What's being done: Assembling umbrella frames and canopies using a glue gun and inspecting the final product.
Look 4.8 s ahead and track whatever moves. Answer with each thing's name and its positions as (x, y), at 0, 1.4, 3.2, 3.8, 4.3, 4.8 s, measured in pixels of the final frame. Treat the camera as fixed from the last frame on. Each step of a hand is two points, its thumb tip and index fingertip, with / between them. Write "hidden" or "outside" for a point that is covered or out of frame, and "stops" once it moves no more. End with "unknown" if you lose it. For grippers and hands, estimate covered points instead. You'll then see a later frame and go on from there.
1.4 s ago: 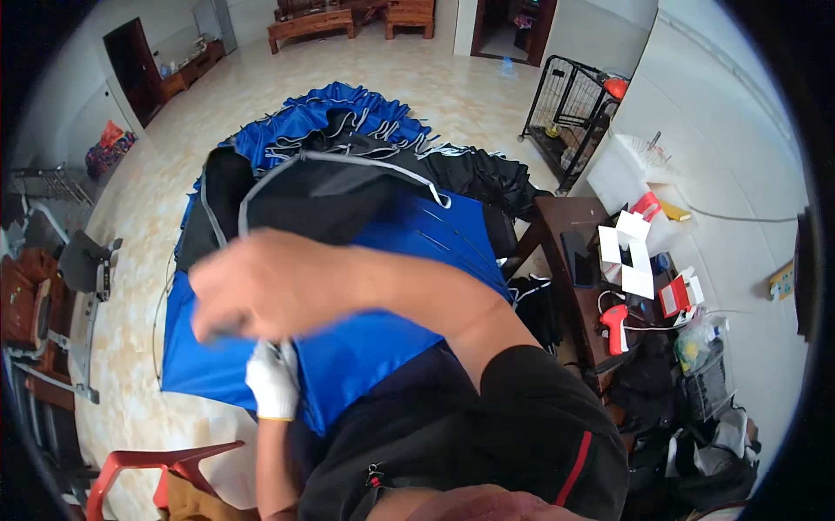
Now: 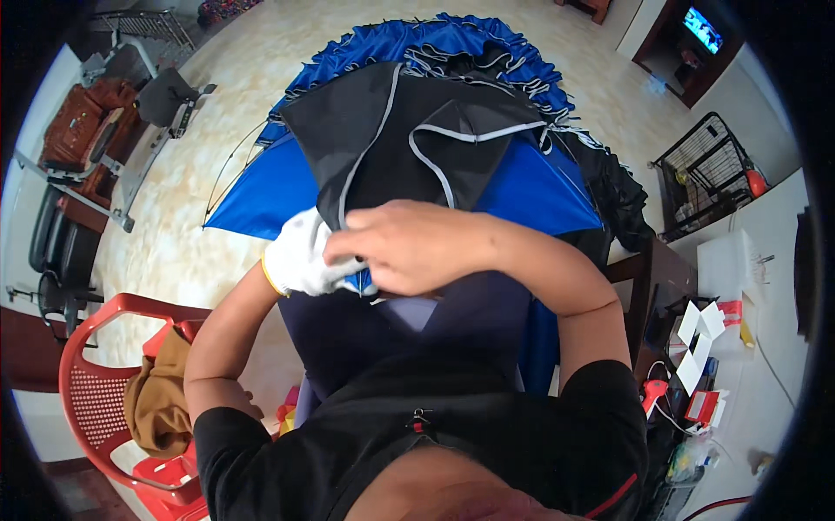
black canopy with grey trim: (398, 143) (397, 146) (453, 146) (427, 135) (410, 141) (387, 152)
blue umbrella with black shaft: (522, 189) (519, 188) (585, 230) (567, 204) (554, 209) (556, 191)
left hand: (355, 269)/(361, 253) (364, 243)/(357, 213) (387, 325)/(395, 295) (369, 246)/(373, 223) (337, 227)/(328, 207) (347, 243)/(324, 206)
right hand: (375, 266)/(341, 265) (363, 267)/(363, 257) (340, 262)/(325, 236) (380, 276)/(377, 267) (363, 282)/(368, 264) (457, 228)/(443, 211)

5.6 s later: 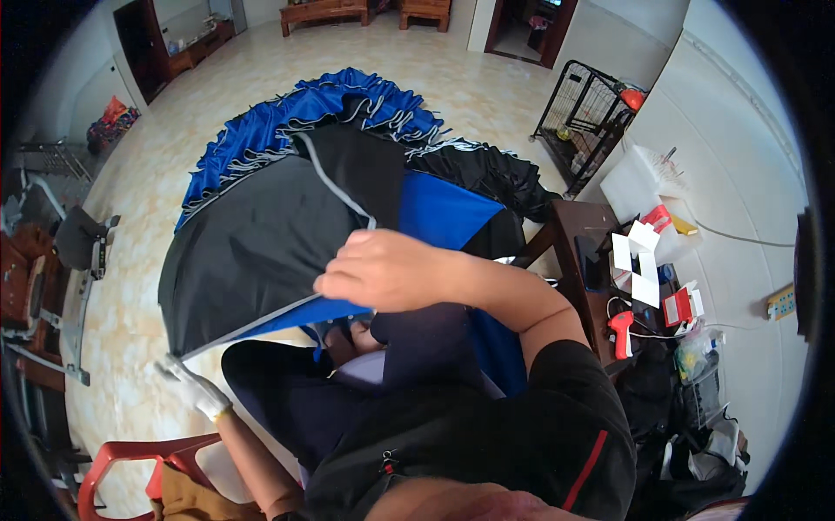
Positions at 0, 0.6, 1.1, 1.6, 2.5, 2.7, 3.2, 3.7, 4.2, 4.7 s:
black canopy with grey trim: (280, 228) (274, 224) (276, 232) (277, 232) (268, 243) (259, 245) (272, 250) (270, 239) (280, 228) (276, 226)
blue umbrella with black shaft: (431, 212) (422, 214) (422, 209) (418, 214) (397, 218) (403, 202) (384, 262) (421, 219) stops
left hand: (176, 359)/(156, 363) (369, 349)/(375, 316) (345, 332)/(352, 300) (333, 343)/(333, 312) (304, 321)/(284, 289) (306, 325)/(273, 290) (185, 411)/(174, 391) (289, 409)/(256, 390) (303, 363)/(297, 334) (286, 340)/(280, 321)
right hand: (349, 295)/(335, 290) (287, 328)/(255, 321) (336, 343)/(315, 338) (346, 358)/(342, 346) (320, 357)/(317, 344) (341, 315)/(336, 305) (405, 210)/(387, 201) (316, 332)/(289, 330) (290, 364)/(268, 361) (292, 367)/(287, 353)

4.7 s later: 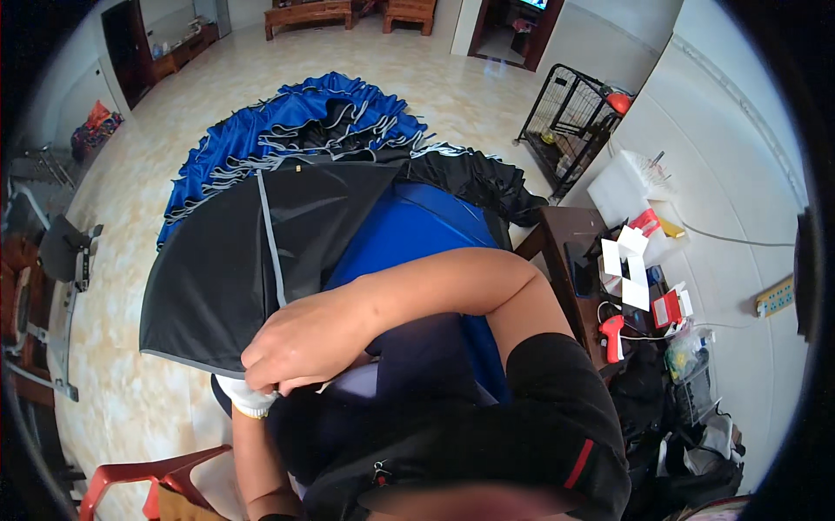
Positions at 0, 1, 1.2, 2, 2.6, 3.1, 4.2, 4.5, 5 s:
black canopy with grey trim: (264, 244) (242, 265) (240, 265) (269, 252) (269, 246) (269, 249) (265, 252) (255, 264) (265, 275)
blue umbrella with black shaft: (411, 228) (403, 213) (361, 297) (436, 235) (414, 235) (414, 242) (407, 240) (422, 207) (405, 225)
left hand: (277, 360)/(270, 339) (214, 372)/(196, 364) (191, 391)/(177, 399) (353, 414)/(332, 386) (284, 359)/(274, 336) (267, 354)/(255, 338) (272, 354)/(257, 332) (229, 397)/(206, 381) (168, 425)/(147, 429)
right hand: (291, 395)/(285, 381) (314, 322)/(314, 302) (341, 286)/(340, 269) (296, 393)/(289, 388) (315, 393)/(307, 388) (296, 397)/(296, 384) (302, 407)/(295, 388) (352, 314)/(352, 291) (336, 372)/(335, 359)

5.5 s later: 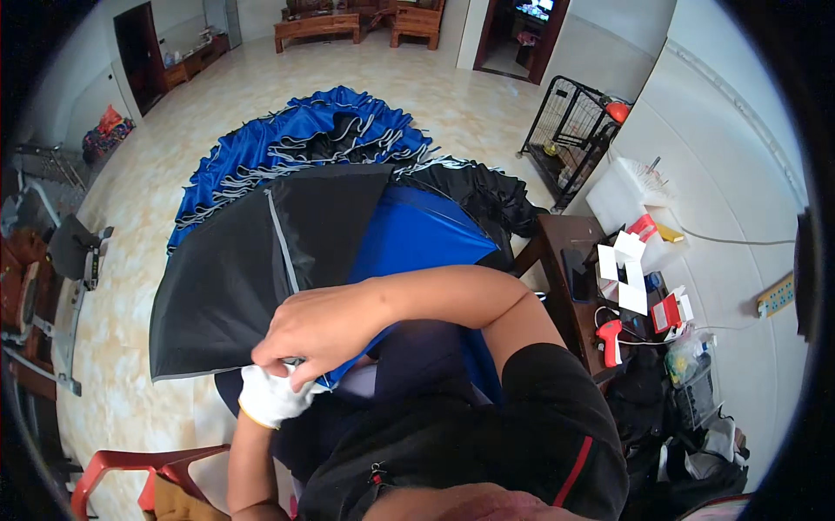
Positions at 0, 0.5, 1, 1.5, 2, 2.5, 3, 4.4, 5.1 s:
black canopy with grey trim: (267, 250) (264, 254) (262, 258) (262, 258) (255, 273) (228, 300) (245, 285) (252, 280) (240, 291)
blue umbrella with black shaft: (411, 234) (393, 242) (388, 250) (368, 303) (303, 330) (295, 342) (399, 257) (396, 262) (349, 324)
left hand: (319, 376)/(314, 347) (286, 354)/(274, 334) (279, 359)/(262, 344) (275, 424)/(203, 381) (353, 398)/(341, 382) (295, 392)/(282, 375) (323, 394)/(324, 374) (291, 339)/(270, 308) (201, 416)/(187, 396)
right hand: (293, 382)/(283, 369) (304, 377)/(303, 368) (306, 398)/(307, 382) (351, 303)/(356, 283) (319, 290)/(318, 282) (310, 300)/(306, 290) (287, 348)/(266, 335) (305, 397)/(299, 388) (389, 267)/(382, 258)

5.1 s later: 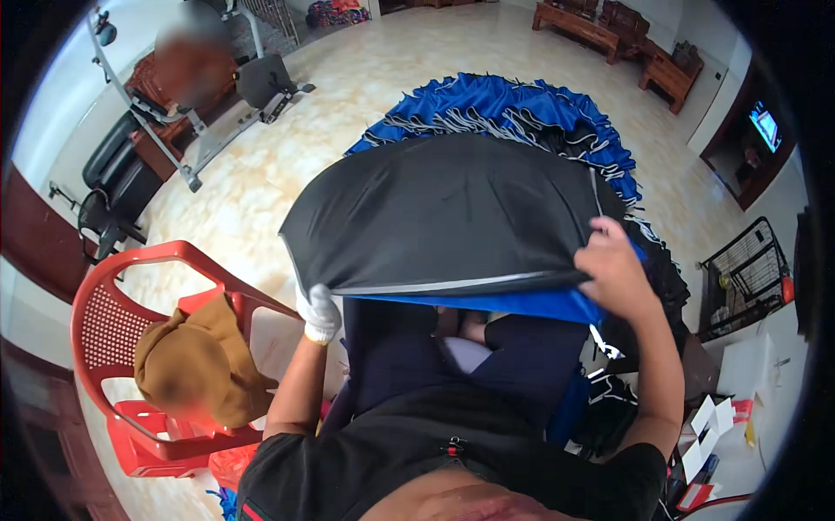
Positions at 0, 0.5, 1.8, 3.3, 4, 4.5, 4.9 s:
black canopy with grey trim: (450, 211) (504, 207) (527, 229) (543, 235) (506, 227) (497, 228) (499, 232)
blue umbrella with black shaft: (509, 303) (521, 343) (596, 310) (426, 324) hidden hidden hidden
left hand: (321, 283)/(319, 258) (446, 354)/(456, 328) (454, 317)/(465, 284) (324, 277)/(283, 264) (471, 338)/(488, 336) (491, 310)/(503, 295) (496, 318)/(504, 298)
right hand: (584, 284)/(588, 273) (471, 310)/(476, 300) (467, 334)/(474, 321) (471, 330)/(484, 320) (518, 362)/(517, 353) (520, 357)/(514, 344) (527, 350)/(522, 338)

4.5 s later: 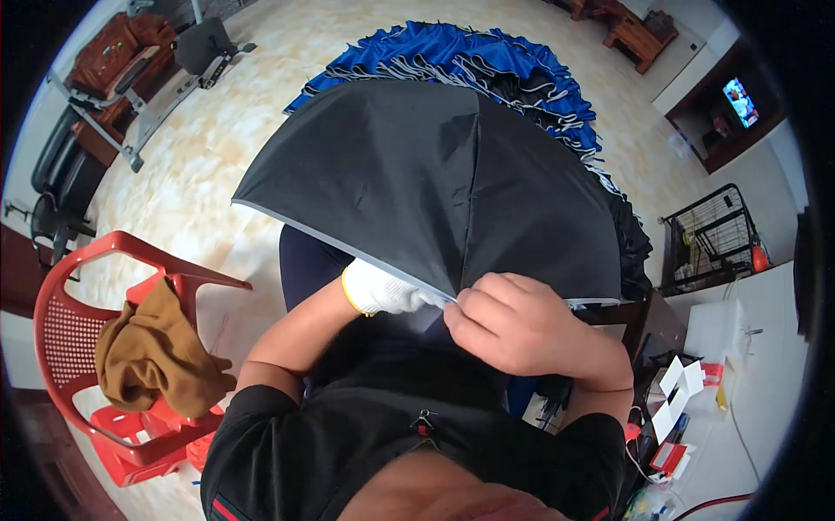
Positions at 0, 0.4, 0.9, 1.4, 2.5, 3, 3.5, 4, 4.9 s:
blue umbrella with black shaft: hidden hidden hidden hidden (338, 57) (249, 46) (339, 73) (348, 108) (351, 98)
left hand: (436, 274)/(449, 256) (441, 282)/(450, 260) (438, 280)/(443, 255) (443, 272)/(448, 254) (370, 116)/(343, 112) (270, 35)/(273, 53) (459, 237)/(460, 254) (437, 237)/(443, 251) (406, 156)/(406, 163)
right hand: (468, 333)/(460, 319) (475, 325)/(469, 313) (474, 332)/(465, 318) (477, 319)/(468, 310) (437, 224)/(440, 232) (434, 323)/(434, 318) (430, 281)/(429, 266) (425, 276)/(424, 277) (445, 282)/(443, 294)

